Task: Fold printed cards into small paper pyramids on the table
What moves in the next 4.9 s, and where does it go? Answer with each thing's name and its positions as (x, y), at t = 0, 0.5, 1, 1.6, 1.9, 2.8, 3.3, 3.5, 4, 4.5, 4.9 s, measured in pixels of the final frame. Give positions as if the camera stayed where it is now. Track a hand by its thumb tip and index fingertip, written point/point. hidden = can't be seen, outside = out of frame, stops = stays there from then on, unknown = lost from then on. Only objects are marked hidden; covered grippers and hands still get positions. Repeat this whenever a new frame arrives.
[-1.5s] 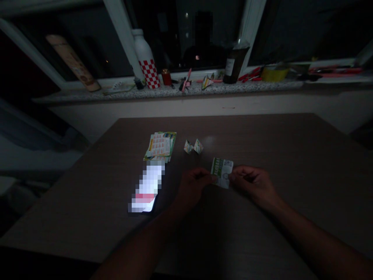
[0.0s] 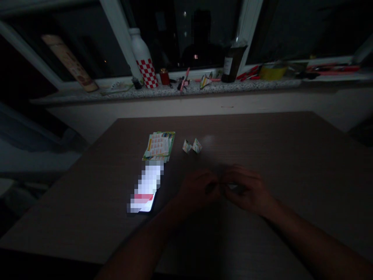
green and white printed card: (224, 187) (223, 186) (218, 178) (227, 184) (218, 176) (221, 179) stops
left hand: (219, 186)/(219, 188) (217, 187)/(217, 189) (204, 173)/(204, 175) (226, 200)/(224, 180) (222, 185)/(218, 179) (213, 192)/(219, 189) (216, 194)/(218, 193) (215, 193)/(217, 191) (216, 183)/(213, 183) (216, 182)/(211, 182) (216, 182)/(210, 181)
right hand: (225, 187)/(223, 186) (229, 185)/(230, 189) (237, 173)/(234, 168) (225, 171)/(223, 167) (224, 176)/(219, 165) (223, 177)/(219, 167) (224, 184)/(219, 183) (226, 187)/(219, 182) (226, 186)/(220, 183) (224, 187)/(220, 183) (225, 189)/(218, 181)

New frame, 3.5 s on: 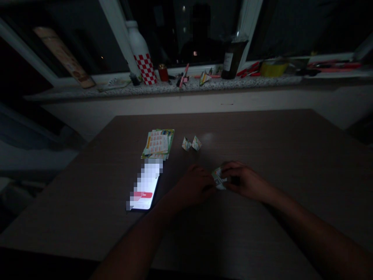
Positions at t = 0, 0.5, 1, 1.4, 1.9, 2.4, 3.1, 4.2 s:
left hand: (215, 190)/(217, 189) (216, 180)/(213, 180) (216, 179)/(211, 179) (216, 179)/(210, 179) (214, 178)/(208, 179) (222, 183)/(209, 178) (204, 179)/(203, 176) (219, 181)/(219, 181)

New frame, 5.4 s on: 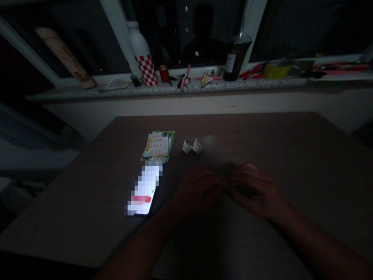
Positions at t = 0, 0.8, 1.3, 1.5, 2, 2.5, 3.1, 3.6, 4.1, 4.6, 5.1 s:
green and white printed card: (226, 185) (228, 187) (229, 188) (227, 187) (217, 185) (218, 184) (217, 185) (218, 186) stops
left hand: (221, 188)/(222, 186) (223, 194)/(224, 194) (222, 191)/(225, 190) (220, 187)/(222, 188) (214, 176)/(213, 177) (216, 196)/(219, 185) (213, 187)/(216, 185) (213, 184)/(215, 184) (213, 183)/(214, 184) (213, 183)/(214, 184) (217, 185)/(215, 183)
right hand: (231, 189)/(227, 186) (228, 191)/(230, 191) (233, 187)/(237, 191) (236, 185)/(240, 189) (231, 187)/(226, 182) (223, 194)/(217, 187) (224, 187)/(219, 188) (221, 184)/(219, 185) (218, 187)/(218, 184) (223, 186)/(219, 184) (229, 186)/(221, 182)

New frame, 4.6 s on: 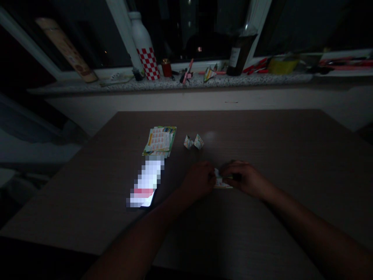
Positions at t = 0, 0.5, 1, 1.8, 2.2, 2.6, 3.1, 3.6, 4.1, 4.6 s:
green and white printed card: (220, 180) (221, 180) (219, 180) (215, 178) (220, 176) (222, 174) (230, 167) stops
left hand: (214, 177)/(215, 178) (218, 179)/(216, 177) (211, 180)/(207, 177) (204, 181)/(208, 176) (216, 179)/(217, 175) (220, 178)/(218, 170) (213, 169)/(209, 166) (219, 172)/(217, 170) (218, 170)/(217, 173) (217, 168)/(217, 174)
right hand: (225, 180)/(220, 178) (231, 180)/(222, 177) (231, 180)/(221, 176) (221, 179)/(215, 166) (221, 177)/(219, 170) (224, 178)/(223, 169) (230, 169)/(233, 163) stops

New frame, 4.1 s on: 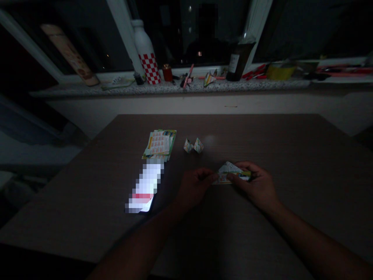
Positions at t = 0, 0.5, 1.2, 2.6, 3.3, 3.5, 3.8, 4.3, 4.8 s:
green and white printed card: (229, 173) (229, 173) (229, 173) (215, 177) (217, 179) stops
left hand: (217, 175)/(217, 178) (216, 173)/(216, 180) (215, 173)/(215, 181) (220, 176)/(219, 177) (222, 179)/(220, 182) (223, 179)/(222, 182) (222, 180)/(221, 181) (220, 179)/(220, 179) (223, 181)/(222, 184)
right hand: (229, 175)/(232, 169) (228, 176)/(231, 170) (228, 175)/(231, 169) (228, 177)/(224, 172) (228, 177)/(230, 185) (228, 178)/(236, 190) (228, 178)/(235, 192) (234, 173)/(233, 179) (227, 178)/(233, 189)

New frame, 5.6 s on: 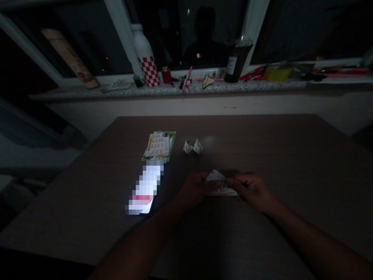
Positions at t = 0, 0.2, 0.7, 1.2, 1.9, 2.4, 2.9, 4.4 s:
green and white printed card: (219, 184) (219, 185) (220, 188) (223, 176) (223, 194) (221, 187) (218, 187) (219, 181)
left hand: (223, 184)/(223, 185) (223, 184)/(223, 186) (225, 189)/(223, 182) (212, 171)/(214, 173) (216, 181)/(215, 176) (209, 185)/(207, 181) (213, 196)/(212, 188) (213, 183)/(217, 183)
right hand: (227, 180)/(239, 197) (232, 176)/(239, 197) (228, 188)/(220, 182) (228, 179)/(226, 177) (224, 182)/(217, 177) (231, 184)/(229, 181) (230, 197)/(224, 196) (221, 187)/(216, 181)

